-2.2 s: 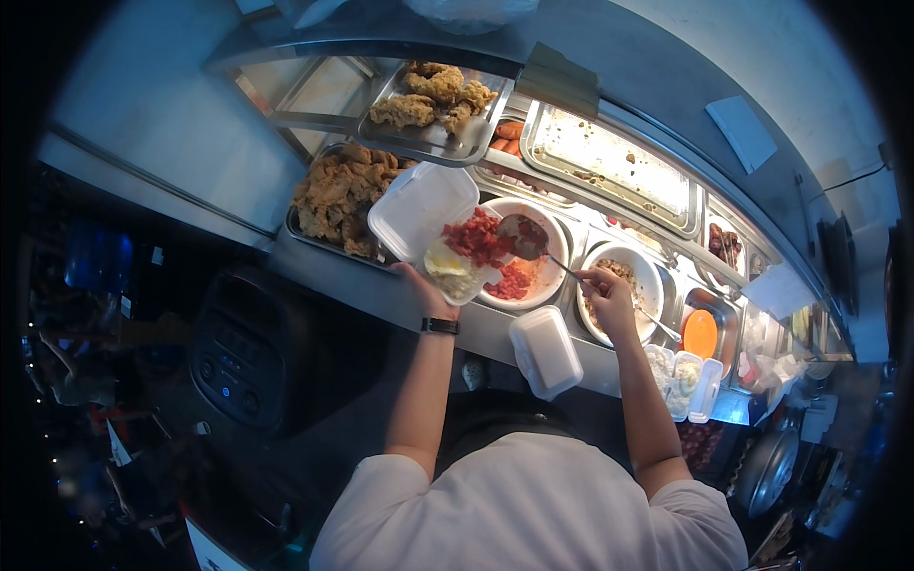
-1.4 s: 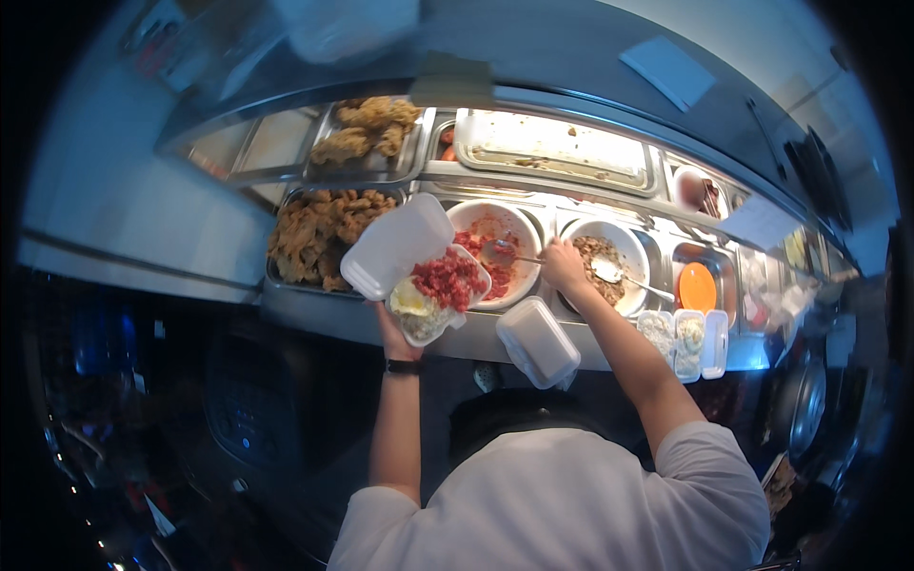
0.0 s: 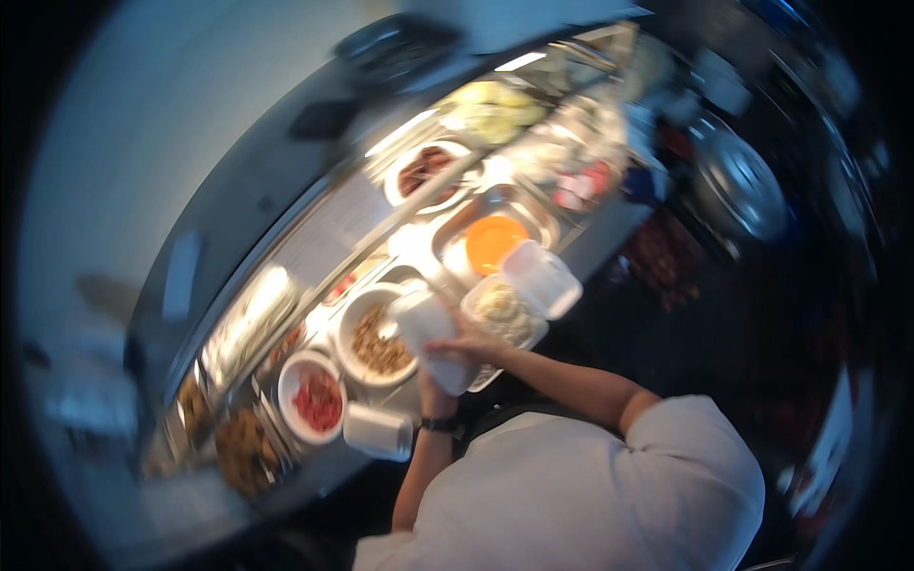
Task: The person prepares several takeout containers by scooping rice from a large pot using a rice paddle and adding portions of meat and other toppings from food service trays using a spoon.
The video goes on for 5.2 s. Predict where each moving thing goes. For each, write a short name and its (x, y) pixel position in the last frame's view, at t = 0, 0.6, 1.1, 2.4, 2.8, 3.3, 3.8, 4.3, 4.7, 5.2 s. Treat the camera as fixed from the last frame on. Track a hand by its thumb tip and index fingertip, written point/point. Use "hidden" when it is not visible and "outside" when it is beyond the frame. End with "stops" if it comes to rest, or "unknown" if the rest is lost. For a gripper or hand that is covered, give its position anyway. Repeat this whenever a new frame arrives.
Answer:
white foam takeout box with rice, egg and red meat: (433, 340) (440, 370) (369, 425) (614, 210) stops
closed white foam takeout box: (377, 431) (382, 429) (422, 437) (426, 401) stops
metal tongs: hidden hidden hidden hidden hidden hidden hidden hidden (403, 246) (529, 324)
left hand: (422, 351)/(435, 340) (372, 440)/(357, 455) (395, 437)/(383, 446) (421, 398)/(394, 413) (424, 396)/(394, 407) (434, 382)/(406, 380) (457, 409)/(427, 402) (446, 440)/(419, 437) (483, 413)/(459, 405) (478, 366)/(451, 355)
right hand: (427, 348)/(435, 299) (433, 361)/(428, 362) (370, 427)/(365, 405) (616, 212)/(602, 193) (613, 215)/(610, 186) (539, 247)/(528, 228) (375, 268)/(380, 273) (357, 277)/(371, 279) (414, 252)/(418, 253) (567, 333)/(554, 322)

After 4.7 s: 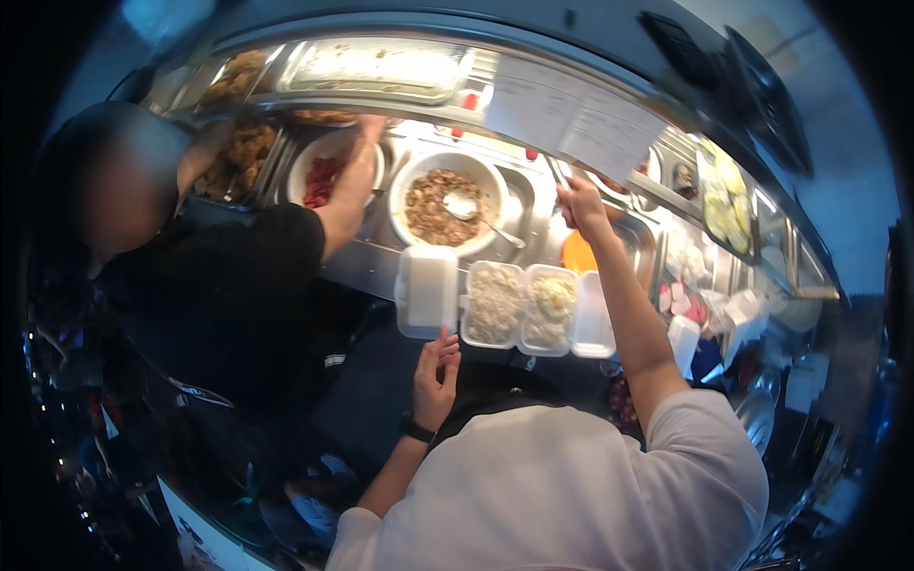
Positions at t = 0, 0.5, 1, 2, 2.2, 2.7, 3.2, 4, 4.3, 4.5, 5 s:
white foam takeout box with rice and egg: (570, 311) (570, 311) (570, 311) (547, 307) (548, 307) (547, 304) (564, 308) (620, 326) (621, 330) stops
white foam takeout box with rice: (493, 304) (493, 304) (493, 304) (493, 304) (493, 304) (493, 304) (493, 304) (516, 307) (512, 302) (514, 301) (532, 306)
metal tongs: (557, 174) (559, 342) (534, 177) hidden hidden hidden hidden hidden hidden hidden hidden
left hand: (456, 356)/(450, 328) (501, 324)/(498, 292) (424, 340)/(421, 315) (472, 274)/(487, 264) (447, 293)/(460, 282) (433, 292)/(444, 275) (562, 288)/(547, 278) (532, 314)/(536, 303) (521, 272)/(517, 257) (525, 266)/(518, 256) (538, 268)/(530, 266)
right hand: (559, 189)/(558, 193) (572, 381)/(572, 362) (544, 212)/(556, 198) (544, 314)/(560, 307) (539, 314)/(579, 299) (540, 309)/(556, 287) (571, 317)/(566, 291) (613, 321)/(632, 296) (619, 328)/(647, 305) (569, 358)/(577, 343) (530, 339)/(519, 334)

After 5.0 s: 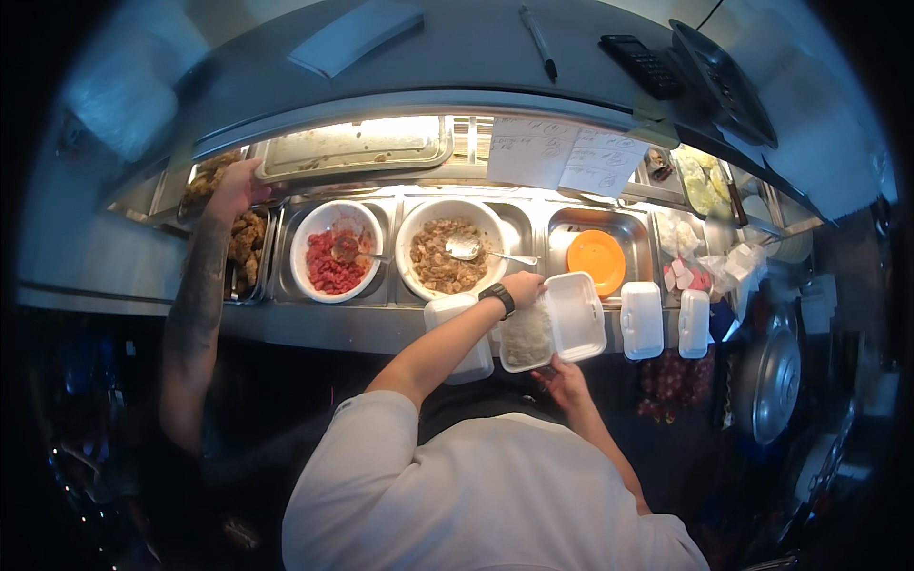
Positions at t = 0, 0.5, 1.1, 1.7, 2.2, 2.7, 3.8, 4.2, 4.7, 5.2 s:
white foam takeout box with rice: (551, 323) (524, 295) (436, 371) (359, 320) (336, 274) (395, 233) (394, 230) (371, 236) (375, 234) (385, 228)
shiny metal serving spoon: (477, 251) (477, 251) (485, 218) (499, 232) (477, 271) (456, 234) (430, 235) (489, 258) (444, 235) (479, 219)
left hand: (546, 287)/(537, 287) (476, 294)/(502, 293) (409, 411)/(418, 383) (327, 356)/(338, 333) (295, 301)/(327, 283) (356, 245)/(389, 231) (357, 244)/(391, 228) (329, 253)/(360, 235) (337, 254)/(367, 232) (340, 254)/(379, 230)
right hand: (559, 352)/(547, 351) (573, 258)/(566, 261) (497, 209)/(488, 208) (514, 236)/(507, 237) (499, 276)/(493, 272) (491, 273)/(488, 261) (479, 276)/(471, 259) (519, 282)/(516, 270) (489, 274)/(482, 260) (508, 262)/(503, 252)

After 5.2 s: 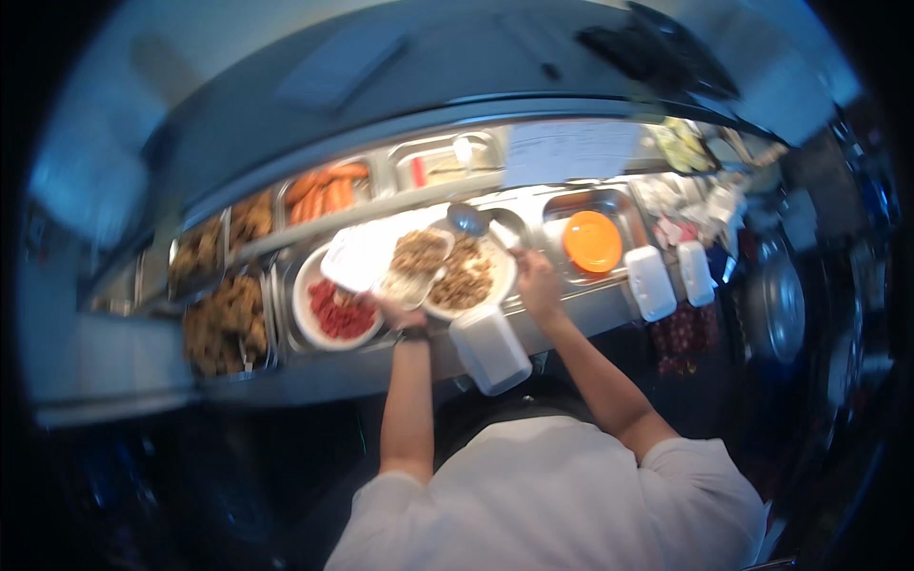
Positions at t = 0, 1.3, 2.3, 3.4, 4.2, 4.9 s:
white foam takeout box with rice: (388, 260) (611, 250) (632, 223) (590, 302) (385, 359) (370, 355)
shiny metal serving spoon: (481, 228) (480, 270) stops
metal spatula with black handle: hidden (711, 137) (708, 212) (679, 138) stops
fried egg: hidden hidden (675, 213) (567, 332) hidden hidden
left hand: (350, 297)/(380, 263) (575, 271)/(595, 255) (591, 223)/(614, 219) (536, 313)/(565, 305) (361, 370)/(379, 341) (360, 363)/(355, 363)
right hand: (518, 263)/(511, 255) (734, 155)/(733, 144) (737, 206)/(729, 199) (588, 265)/(564, 266) (390, 357)/(377, 318) (370, 371)/(394, 322)

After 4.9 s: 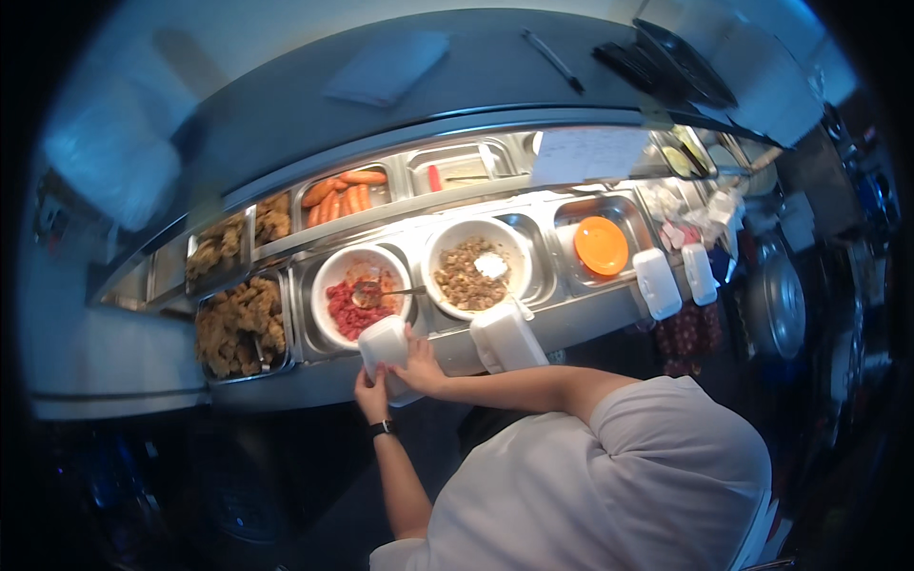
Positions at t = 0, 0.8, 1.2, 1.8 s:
white foam takeout box with rice and egg: (657, 283) (642, 285) (625, 305) (601, 313)
left hand: (378, 364)/(372, 365) (514, 451)/(493, 448) (602, 320)/(601, 308) (574, 322)/(583, 303)
right hand: (389, 372)/(412, 325) (638, 286)/(651, 268) (636, 297)/(605, 297) (619, 285)/(579, 295)

